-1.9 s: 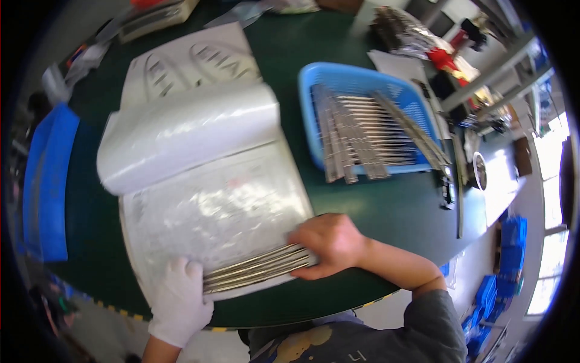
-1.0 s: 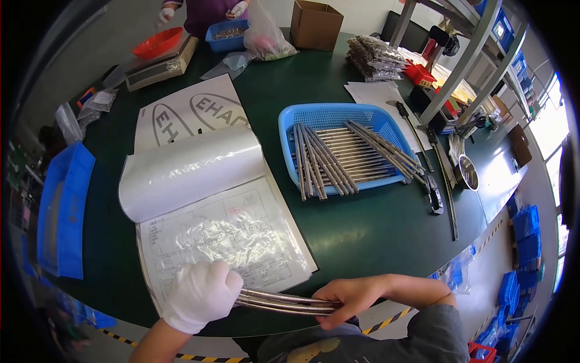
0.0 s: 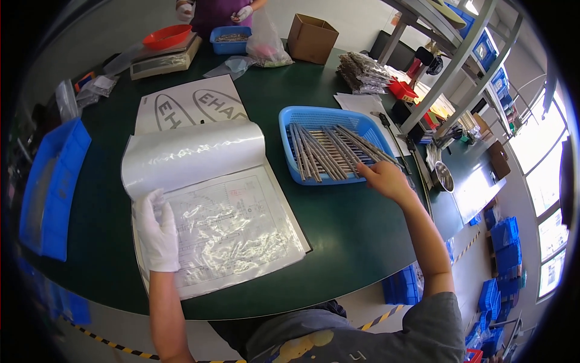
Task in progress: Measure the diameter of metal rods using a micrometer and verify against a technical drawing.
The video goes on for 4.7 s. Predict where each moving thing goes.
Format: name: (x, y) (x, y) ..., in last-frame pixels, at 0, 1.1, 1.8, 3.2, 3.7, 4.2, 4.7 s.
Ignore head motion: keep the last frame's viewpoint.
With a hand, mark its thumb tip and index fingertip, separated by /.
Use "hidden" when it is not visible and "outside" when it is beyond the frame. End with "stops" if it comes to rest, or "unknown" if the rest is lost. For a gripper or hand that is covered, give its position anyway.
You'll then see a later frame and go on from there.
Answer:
single metal rod: hidden (360, 134) (244, 267) (213, 277) (211, 279) stops
left hand: (165, 206)/(159, 192) (127, 307)/(126, 296) (179, 296)/(171, 285) (166, 295)/(156, 284) (158, 295)/(151, 287) (159, 297)/(151, 289) (165, 295)/(158, 288)
right hand: (360, 163)/(371, 184) (444, 151)/(429, 151) (303, 251)/(311, 258) (263, 267)/(264, 258) (270, 268)/(271, 258) (272, 268)/(270, 259) (277, 268)/(272, 259)

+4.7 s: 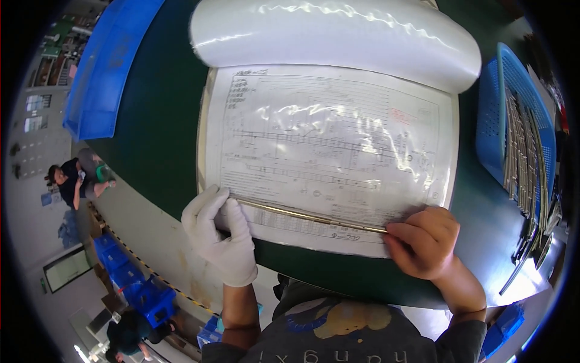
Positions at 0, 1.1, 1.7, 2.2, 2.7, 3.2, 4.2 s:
left hand: (233, 203)/(225, 194) (223, 205)/(219, 194) (224, 206)/(219, 195) (226, 202)/(221, 192) (231, 200)/(226, 193) (236, 202)/(228, 195) (233, 219)/(234, 214)
right hand: (390, 235)/(394, 226) (387, 235)/(394, 230) (384, 235)/(390, 228) (386, 232)/(393, 227) (390, 229)/(395, 226) (395, 227)/(400, 224) (398, 226)/(403, 224)

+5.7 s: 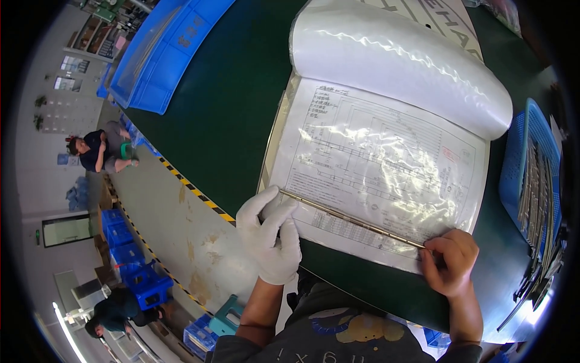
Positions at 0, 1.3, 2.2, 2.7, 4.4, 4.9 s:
left hand: (284, 217)/(290, 206) (293, 219)/(303, 203) (301, 222)/(313, 208) (307, 226)/(318, 210) (326, 235)/(341, 218) (330, 239)/(343, 220)

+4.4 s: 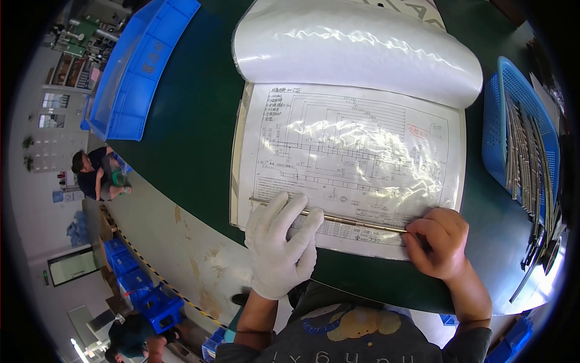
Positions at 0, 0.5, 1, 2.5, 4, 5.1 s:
left hand: (307, 234)/(318, 215) (312, 236)/(321, 216) (318, 240)/(330, 217) (333, 249)/(351, 223) (340, 249)/(361, 224) (360, 250)/(374, 230)

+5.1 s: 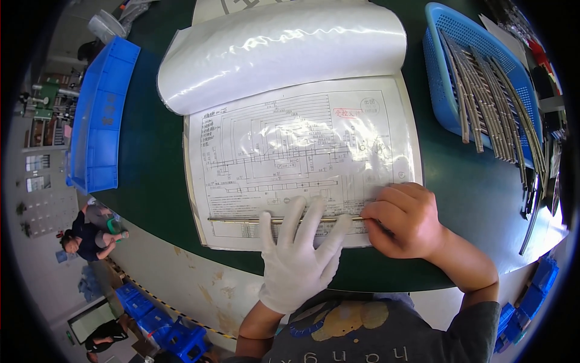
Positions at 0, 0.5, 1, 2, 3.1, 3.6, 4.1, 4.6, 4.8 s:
single metal rod: (285, 221) (284, 217) (289, 227) (294, 230) (280, 178) (275, 197) (276, 198) stops
left hand: (333, 244)/(341, 222) (293, 231)/(293, 209) (255, 233)/(255, 220) (227, 236)/(223, 222) (200, 186)/(196, 178) (197, 206)/(192, 196) (197, 205)/(193, 195) (198, 209)/(194, 199) (198, 211)/(194, 200)
right hand: (372, 219)/(374, 214) (369, 219)/(371, 212) (374, 219)/(375, 215) (377, 224)/(379, 218) (361, 178)/(365, 172) (362, 197)/(362, 183) (364, 202)/(378, 198) (363, 199)/(367, 189) (364, 200)/(367, 192)

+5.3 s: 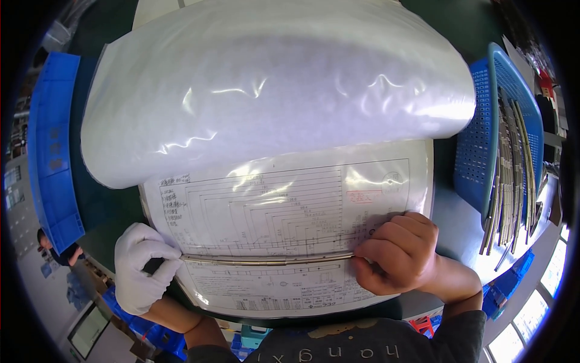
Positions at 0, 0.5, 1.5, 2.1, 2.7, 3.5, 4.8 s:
right hand: (360, 255)/(366, 250) (362, 254)/(364, 247) (366, 264)/(365, 262) (367, 263)/(362, 258) (367, 262)/(365, 258) (358, 262)/(356, 258) (353, 261)/(336, 251)

